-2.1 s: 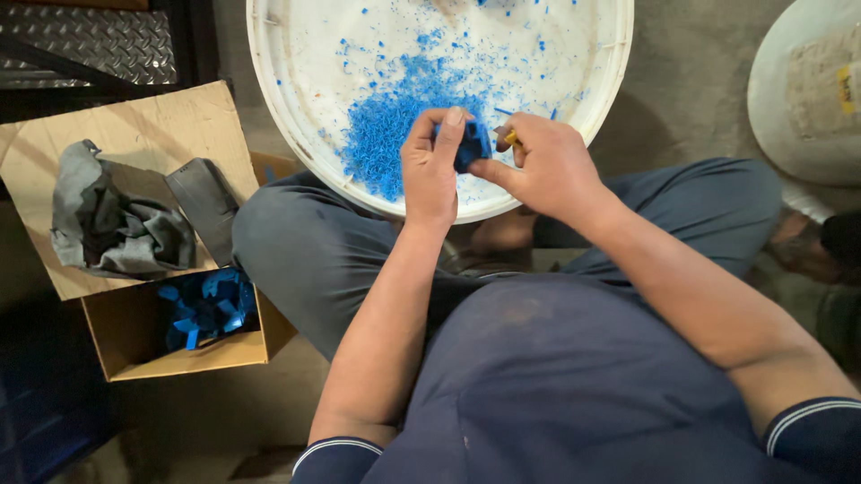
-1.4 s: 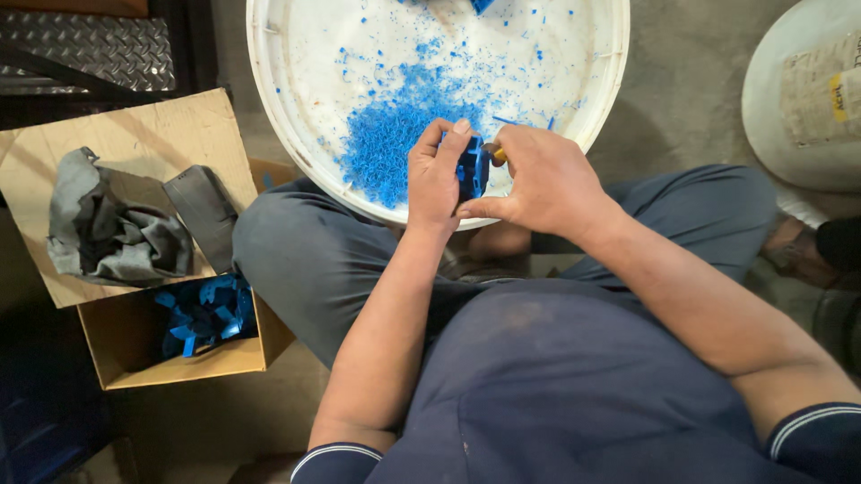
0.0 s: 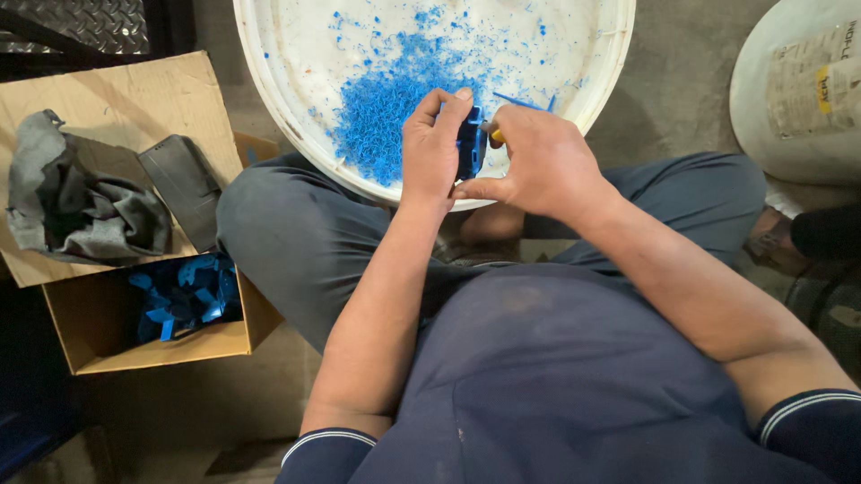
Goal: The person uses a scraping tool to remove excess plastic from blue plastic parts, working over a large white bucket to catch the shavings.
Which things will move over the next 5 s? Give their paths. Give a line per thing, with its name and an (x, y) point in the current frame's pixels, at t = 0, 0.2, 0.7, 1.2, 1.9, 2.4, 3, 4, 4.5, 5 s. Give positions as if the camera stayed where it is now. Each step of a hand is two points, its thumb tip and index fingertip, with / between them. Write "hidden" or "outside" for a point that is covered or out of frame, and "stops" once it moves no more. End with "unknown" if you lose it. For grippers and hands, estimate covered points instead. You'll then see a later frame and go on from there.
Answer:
blue plastic part: (471, 142) (472, 142) (468, 137) (469, 137) (466, 136) (455, 128) (457, 129) (459, 144) (464, 149) (464, 150)
yellow-handled scraping knife: (499, 136) (500, 139) (495, 150) (497, 139) (493, 144) (490, 158) (501, 145) (515, 117) (506, 140) (505, 139)
left hand: (464, 93)/(462, 120) (466, 94)/(463, 121) (462, 92)/(460, 118) (460, 92)/(458, 118) (455, 90)/(454, 115) (435, 86)/(437, 110) (420, 100)/(429, 106) (440, 94)/(450, 109) (448, 99)/(456, 118) (447, 99)/(459, 115)
right hand: (460, 195)/(499, 140) (462, 188)/(502, 143) (459, 187)/(499, 154) (456, 189)/(498, 141) (456, 185)/(496, 148) (456, 173)/(497, 167) (463, 160)/(501, 158) (492, 117)/(511, 111) (477, 142)/(499, 133) (497, 136)/(515, 133)

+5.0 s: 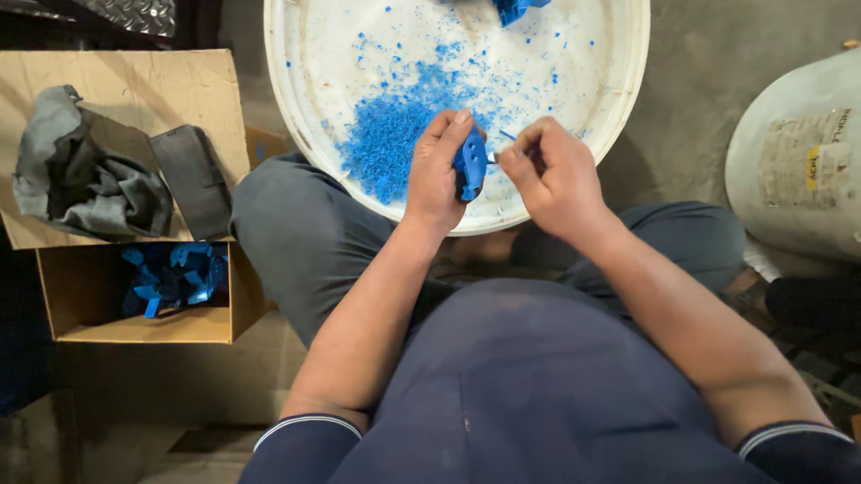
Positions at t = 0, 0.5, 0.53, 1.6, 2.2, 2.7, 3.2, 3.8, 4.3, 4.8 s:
blue plastic part: (471, 164) (478, 168) (479, 170) (480, 151) (480, 154) (483, 154) (485, 156) (488, 159) stops
yellow-handled scraping knife: (511, 160) (504, 143) (503, 143) (517, 170) (521, 165) (515, 164) (514, 165) (511, 170) (511, 173) (510, 181)
left hand: (463, 115)/(471, 131) (475, 121)/(479, 139) (476, 121)/(479, 140) (470, 108)/(471, 130) (470, 109)/(471, 128) (470, 111)/(471, 132) (473, 113)/(472, 134) (480, 113)/(476, 141) (487, 116)/(478, 145) (493, 121)/(482, 145)
right hand: (504, 156)/(521, 155) (494, 140)/(519, 140) (495, 140)/(519, 141) (484, 186)/(498, 156) (479, 195)/(503, 162) (478, 191)/(509, 165) (478, 192)/(508, 167) (478, 192)/(506, 169) (474, 203)/(508, 172) (479, 207)/(518, 187)

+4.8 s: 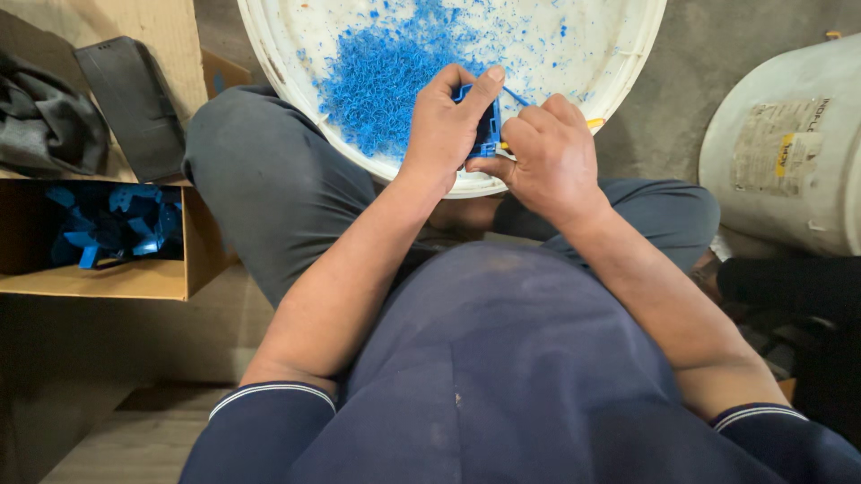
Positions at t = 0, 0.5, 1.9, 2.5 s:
yellow-handled scraping knife: (509, 145) (513, 140) (531, 121) (539, 123)
right hand: (472, 171)/(517, 153) (461, 168)/(516, 146) (484, 150)/(506, 112) (504, 137)/(506, 121)

